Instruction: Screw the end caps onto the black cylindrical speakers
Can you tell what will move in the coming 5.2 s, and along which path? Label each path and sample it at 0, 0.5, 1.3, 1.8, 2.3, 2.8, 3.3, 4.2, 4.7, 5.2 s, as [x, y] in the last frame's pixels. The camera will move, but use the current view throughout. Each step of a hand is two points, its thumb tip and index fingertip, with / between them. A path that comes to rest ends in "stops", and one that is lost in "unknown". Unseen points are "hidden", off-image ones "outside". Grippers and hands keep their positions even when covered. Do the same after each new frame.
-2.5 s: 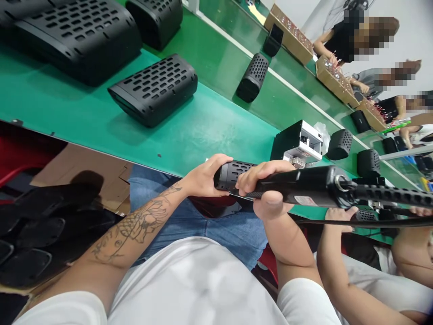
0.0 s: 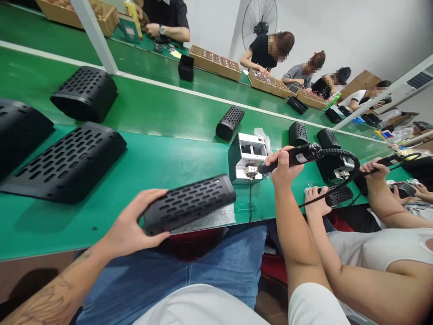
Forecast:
black electric screwdriver: [291, 158] [281, 163] [281, 226] [276, 229] [278, 219] [280, 164] [245, 246] [231, 232] [262, 204] [278, 165]
black cylindrical speaker: [189, 204] [201, 217] [201, 217] [201, 217] [201, 216] [202, 213] stops
left hand: [167, 223]/[166, 191] [181, 237]/[174, 196] [183, 237]/[179, 201] [182, 238]/[179, 201] [182, 236]/[179, 201] [184, 234]/[179, 200] stops
right hand: [283, 149]/[282, 152] [271, 154]/[271, 158] [262, 227]/[263, 221] [252, 236]/[256, 228] [269, 224]/[264, 213] [272, 153]/[272, 160] [225, 258]/[223, 237] [203, 244]/[217, 234] [249, 208]/[248, 201] [267, 154]/[270, 160]

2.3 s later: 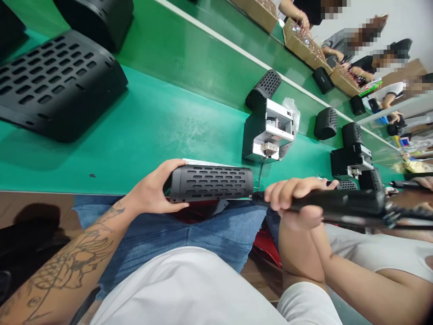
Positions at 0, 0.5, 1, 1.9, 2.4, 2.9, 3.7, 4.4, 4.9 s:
black electric screwdriver: [325, 204] [319, 143] [310, 232] [277, 209] [316, 182] [316, 143] [208, 221] [293, 209] [318, 138]
black cylindrical speaker: [211, 183] [213, 179] [217, 180] [215, 180] [214, 180] [214, 179] [206, 180] [208, 181] [211, 192]
left hand: [187, 199]/[187, 163] [189, 197]/[188, 161] [191, 199]/[189, 160] [192, 201]/[190, 161] [190, 198]/[188, 162] [190, 198]/[188, 161] [195, 202]/[191, 159] [201, 212]/[174, 178] [209, 215]/[238, 209]
right hand: [313, 207]/[299, 194] [315, 126]/[307, 136] [270, 239]/[269, 214] [234, 215]/[246, 206] [299, 184]/[288, 176] [309, 126]/[306, 136] [143, 231]/[180, 212] [252, 216]/[252, 188] [315, 124]/[306, 130]

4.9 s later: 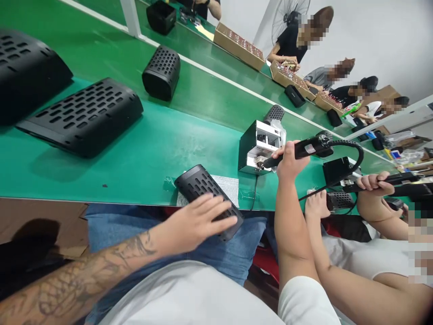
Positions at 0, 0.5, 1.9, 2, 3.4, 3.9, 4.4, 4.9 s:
black electric screwdriver: [298, 151] [318, 195] [303, 152] [297, 150] [307, 165] [308, 165] [298, 152] [305, 196]
black cylindrical speaker: [208, 201] [213, 186] stops
left hand: [206, 224]/[233, 216] [210, 202]/[220, 172] [213, 203]/[220, 173] [210, 202]/[214, 173] [188, 202]/[182, 164] stops
right hand: [292, 139]/[289, 145] [306, 194]/[296, 187] [293, 139]/[294, 145] [287, 138]/[288, 145] [304, 151]/[302, 156] [303, 150]/[301, 154] [294, 139]/[291, 146] [291, 190]/[287, 184]

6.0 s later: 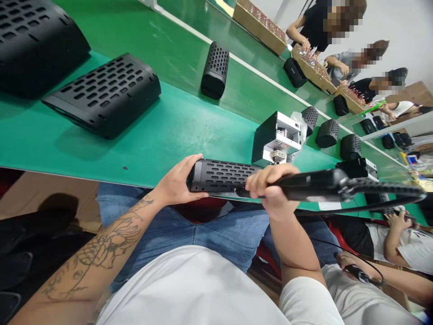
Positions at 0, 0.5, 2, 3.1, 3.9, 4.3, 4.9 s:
black electric screwdriver: [298, 185] [324, 147] [247, 182] [334, 148] [389, 202] [373, 216] [324, 193]
black cylindrical speaker: [227, 177] [229, 176] [205, 180] [223, 47] [222, 67] stops
black cylindrical speaker: [215, 70] [215, 70] [215, 70] [215, 70] [227, 109] [240, 181] [236, 180]
left hand: [207, 193]/[203, 156] [207, 193]/[203, 158] [211, 196]/[207, 158] [254, 129]/[214, 85] [203, 137]/[186, 98] [203, 191]/[208, 161] [202, 193]/[210, 164]
right hand: [269, 185]/[274, 182] [320, 132]/[314, 141] [195, 216]/[212, 186] [319, 138]/[317, 145] [388, 202]/[367, 193] [353, 212]/[339, 204] [296, 187]/[298, 189]

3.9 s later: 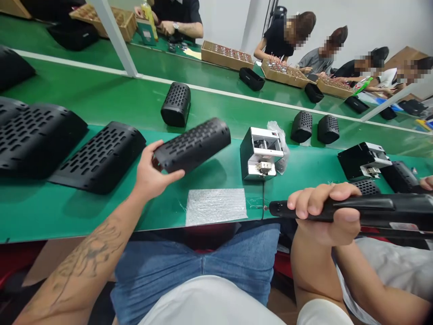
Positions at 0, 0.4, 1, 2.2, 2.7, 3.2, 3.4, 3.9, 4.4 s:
black electric screwdriver: [352, 210] [331, 233] [291, 210] [297, 162] [308, 170] [309, 166] [298, 157] [311, 219] [249, 226]
black cylindrical speaker: [192, 147] [215, 205] stops
left hand: [187, 170]/[165, 142] [196, 223]/[194, 192] [197, 224]/[196, 195] [198, 224]/[194, 193] [198, 225]/[192, 192] [201, 217]/[196, 198] [194, 221]/[185, 188] [202, 227]/[191, 188] [203, 227]/[193, 188]
right hand: [350, 212]/[332, 203] [309, 232]/[304, 221] [262, 209]/[272, 207] [290, 152]/[289, 157] [300, 156]/[298, 162] [303, 151]/[300, 158] [291, 144]/[292, 151] [296, 211]/[292, 200] [218, 228]/[234, 222]

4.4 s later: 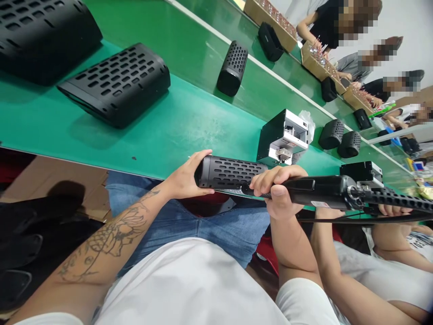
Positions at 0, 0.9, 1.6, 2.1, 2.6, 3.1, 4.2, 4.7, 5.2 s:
black electric screwdriver: [304, 190] [331, 168] [303, 173] [359, 226] [350, 254] [319, 231] [255, 186] [308, 160] [332, 147]
black cylindrical speaker: [232, 173] [232, 173] [235, 174] [235, 174] [235, 174] [235, 174] [224, 173] [229, 184] [233, 188]
left hand: [214, 191]/[211, 151] [211, 190]/[209, 150] [222, 212]/[230, 213] [241, 209]/[249, 198] [234, 216]/[238, 218] [212, 204]/[216, 177] [211, 192]/[214, 155] [218, 213]/[202, 183] [225, 208]/[252, 209]
right hand: [272, 185]/[276, 186] [328, 155]/[324, 161] [310, 160]/[304, 165] [366, 217]/[345, 209] [364, 270]/[338, 249] [272, 238]/[274, 203] [202, 210]/[219, 194] unknown

